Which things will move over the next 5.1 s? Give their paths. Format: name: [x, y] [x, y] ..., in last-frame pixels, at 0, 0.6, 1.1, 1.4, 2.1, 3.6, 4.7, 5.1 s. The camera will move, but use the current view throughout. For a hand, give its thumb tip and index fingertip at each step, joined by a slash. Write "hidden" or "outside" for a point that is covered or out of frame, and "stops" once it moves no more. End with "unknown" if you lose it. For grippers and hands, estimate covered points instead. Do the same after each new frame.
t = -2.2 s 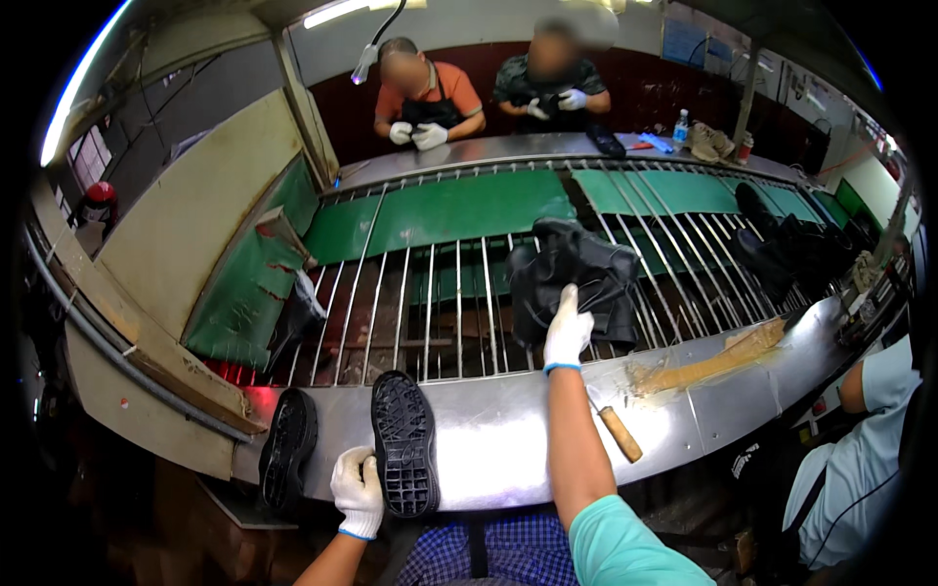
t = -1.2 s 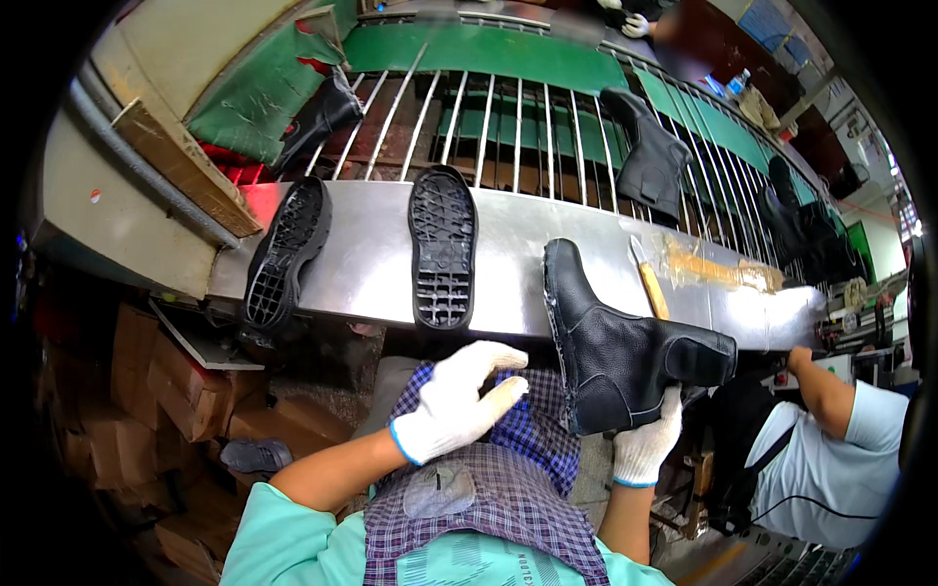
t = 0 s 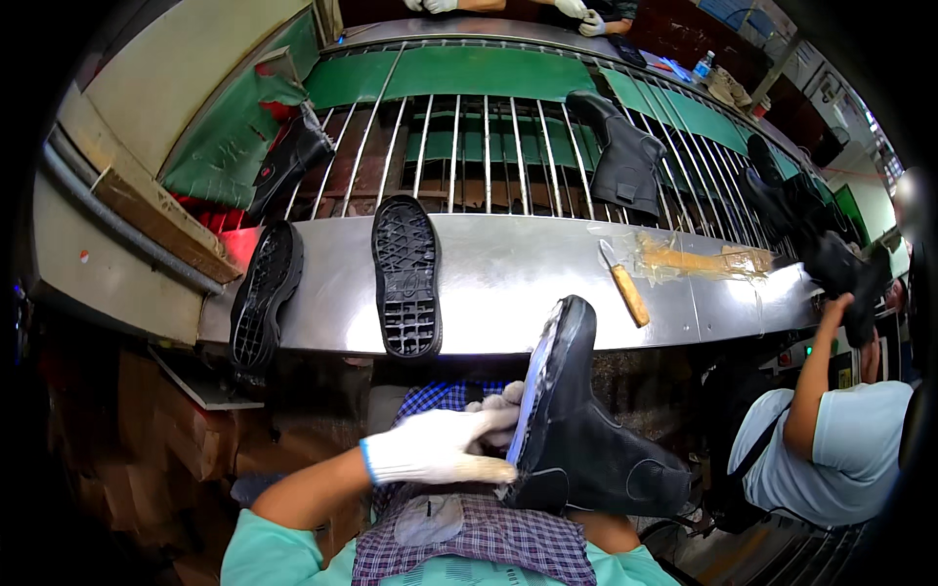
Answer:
black leather boot upper: [583, 432] [538, 448] [578, 454] [563, 487] [549, 489] [564, 487] [579, 485] [571, 484]
black rubber sole: [406, 277] [394, 281] [487, 356] [493, 396] [507, 409] [518, 428] [512, 445] [533, 440]
left hand: [512, 480]/[513, 422] [416, 212]/[396, 206] [482, 294]/[517, 260] [508, 363]/[530, 330] [548, 361]/[557, 325] [579, 369]/[576, 325] [544, 414]/[574, 369] [539, 426]/[576, 385]
right hand: [552, 393]/[526, 385] [569, 412]/[544, 399] [571, 401]/[534, 395] [572, 428]/[536, 421] [577, 455]/[539, 443] [580, 449]/[543, 439] [574, 440]/[535, 433] [571, 441]/[532, 433]

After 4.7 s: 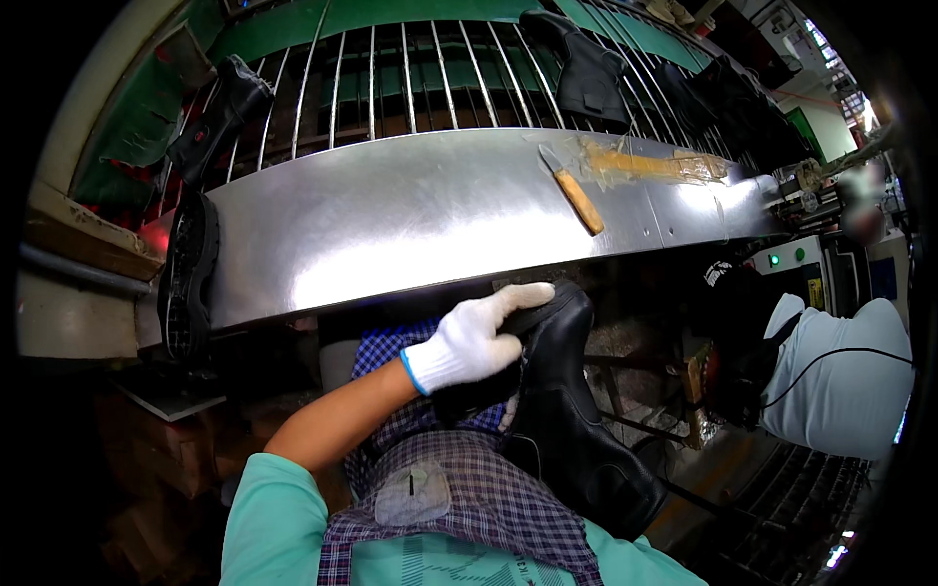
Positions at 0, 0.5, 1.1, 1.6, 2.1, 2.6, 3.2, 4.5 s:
black leather boot upper: [572, 418] [563, 417] [564, 427] [567, 419] [381, 405] [384, 404] [378, 395] [376, 412]
black rubber sole: [491, 384] [515, 373] hidden hidden [467, 319] [433, 293] [440, 310] [451, 353]
left hand: [522, 345]/[547, 291] [519, 360]/[553, 309] [516, 388]/[537, 329] [516, 404]/[510, 316] [404, 290]/[400, 216] [402, 317]/[391, 248] [414, 314]/[416, 241] [407, 304]/[399, 244]
right hand: [556, 368]/[512, 366] [553, 369]/[510, 366] [549, 369]/[506, 367] [542, 364]/[498, 362] [457, 407]/[471, 350] [465, 327]/[445, 281] [411, 266]/[401, 234] [430, 289]/[401, 237]

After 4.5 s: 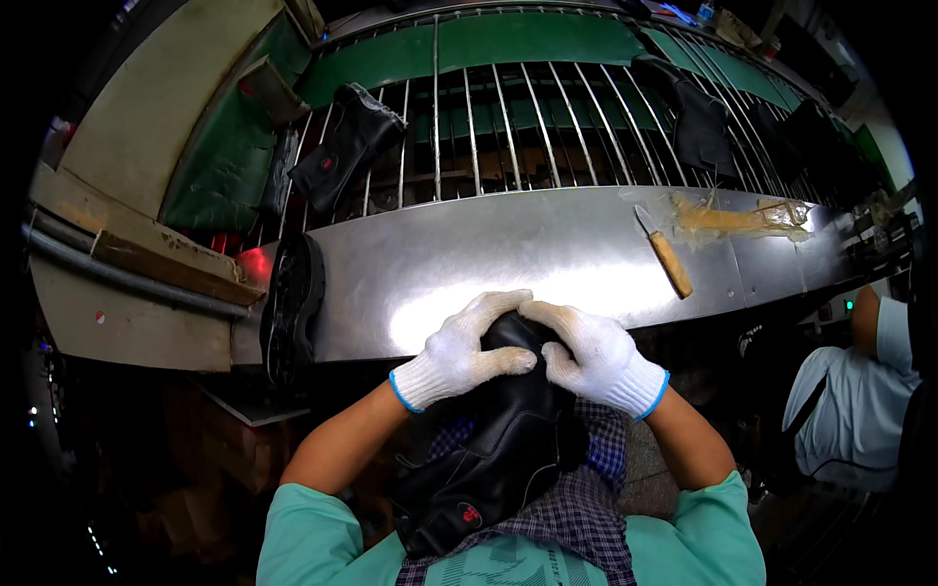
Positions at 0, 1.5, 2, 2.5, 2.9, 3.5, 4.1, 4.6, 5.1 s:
black leather boot upper: [495, 447] [485, 452] [471, 447] [468, 445] [461, 437] [462, 436] [454, 451] [463, 491] [437, 467]
black rubber sole: [564, 403] [546, 382] [530, 383] [530, 388] [515, 359] [499, 336] [500, 339] [516, 349] [485, 420]
left hand: [532, 359]/[526, 303] [518, 337]/[522, 322] [509, 339]/[511, 323] [502, 338]/[507, 317] [470, 312]/[482, 297] [469, 314]/[481, 302] [444, 312]/[469, 291] [533, 456]/[517, 345] [407, 428]/[431, 401]
right hand: [552, 347]/[531, 301] [553, 416]/[561, 354] [534, 449]/[545, 374] [537, 468]/[525, 417] [520, 366]/[519, 332] [493, 341]/[499, 337] [464, 387]/[491, 320] [536, 364]/[516, 307] [529, 508]/[590, 385]

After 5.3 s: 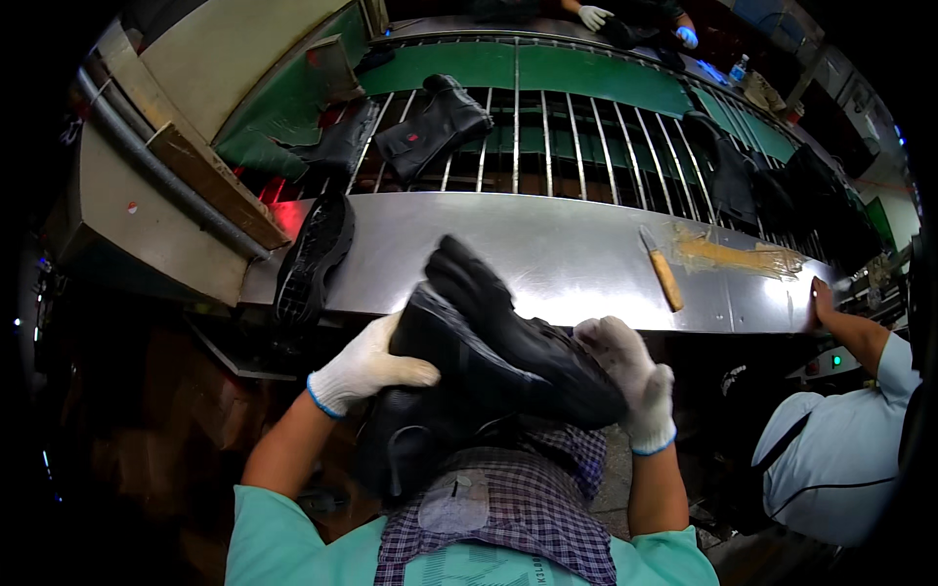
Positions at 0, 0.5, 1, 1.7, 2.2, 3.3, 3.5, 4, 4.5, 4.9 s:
black leather boot upper: [462, 388] [503, 444] [467, 416] [517, 393] [504, 351] [517, 339] [516, 341] [522, 396] [506, 397] [471, 267]
black rubber sole: [513, 322] [576, 376] [546, 399] [531, 459] [539, 447] [548, 431] [549, 433] [556, 468] [589, 400] [563, 248]
left hand: [440, 378]/[454, 333] [517, 431]/[537, 373] [469, 444]/[479, 371] [523, 351]/[546, 337] [518, 468]/[518, 416] [533, 438]/[517, 386] [532, 450]/[519, 392] [497, 407]/[546, 365] [500, 433]/[523, 351] [480, 330]/[503, 206]
right hand: [645, 383]/[593, 322] [564, 386]/[563, 338] [565, 375]/[553, 361] [533, 470]/[541, 431] [549, 461]/[555, 415] [552, 443]/[555, 426] [553, 463]/[557, 415] [563, 488]/[569, 449] [547, 467]/[602, 329] [574, 291]/[557, 183]

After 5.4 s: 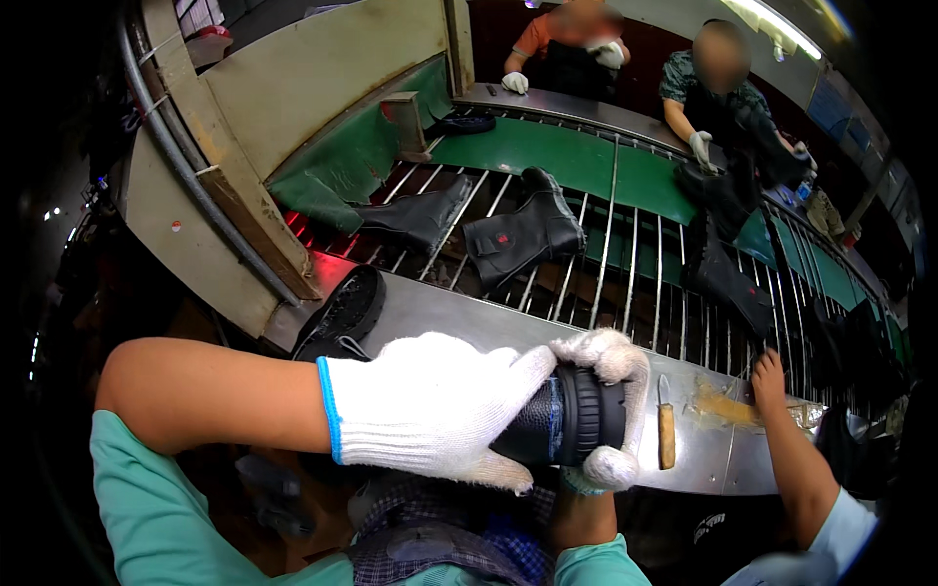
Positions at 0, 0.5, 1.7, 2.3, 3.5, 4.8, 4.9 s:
black leather boot upper: [531, 425] [593, 436] [460, 355] [470, 334] [484, 339] [452, 352] [462, 357]
black rubber sole: [589, 415] [636, 429] [567, 328] [556, 326] [561, 332] [547, 338] [572, 335]
left hand: [515, 482]/[540, 357] [568, 467]/[599, 370] [554, 349]/[550, 233] [575, 344]/[546, 219] [592, 345]/[569, 226] [556, 343]/[532, 233] [540, 343]/[526, 242]
right hand: [593, 477]/[602, 374] [633, 459]/[636, 408] [558, 354]/[602, 301] [549, 354]/[556, 316] [535, 349]/[555, 311] [542, 394]/[567, 350] [571, 351]/[592, 308]

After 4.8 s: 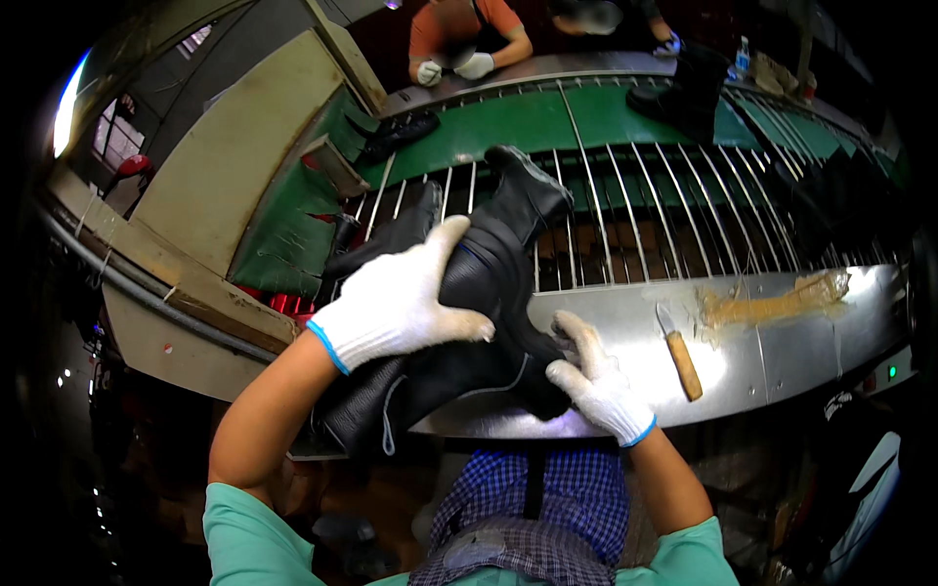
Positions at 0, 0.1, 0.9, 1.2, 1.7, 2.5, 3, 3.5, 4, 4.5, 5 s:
black leather boot upper: [437, 366] [443, 370] [585, 351] [514, 340] [534, 428] [450, 473] [476, 503] [425, 512] [429, 528] [436, 525] [434, 520]
black rubber sole: [525, 315] [544, 304] [636, 344] [599, 329] [597, 446] [559, 498] [561, 496] [525, 489] [506, 474] [501, 477] [498, 479]
left hand: [516, 325]/[458, 223] [499, 332]/[455, 235] [582, 403]/[546, 314] [512, 382]/[499, 290] [504, 481]/[528, 424] [469, 533]/[498, 514] [489, 568]/[510, 562] [399, 474]/[408, 440] [463, 493]/[480, 450] [454, 499]/[475, 452] [451, 493]/[468, 446]
right hand: [551, 369]/[561, 314] [555, 319]/[561, 265] [602, 293]/[607, 284] [606, 286]/[590, 258] [610, 508]/[605, 474] [579, 557]/[608, 452] [549, 559]/[582, 498] [500, 561]/[524, 501] [487, 504]/[523, 455] [492, 510]/[514, 451] [495, 542]/[527, 486]

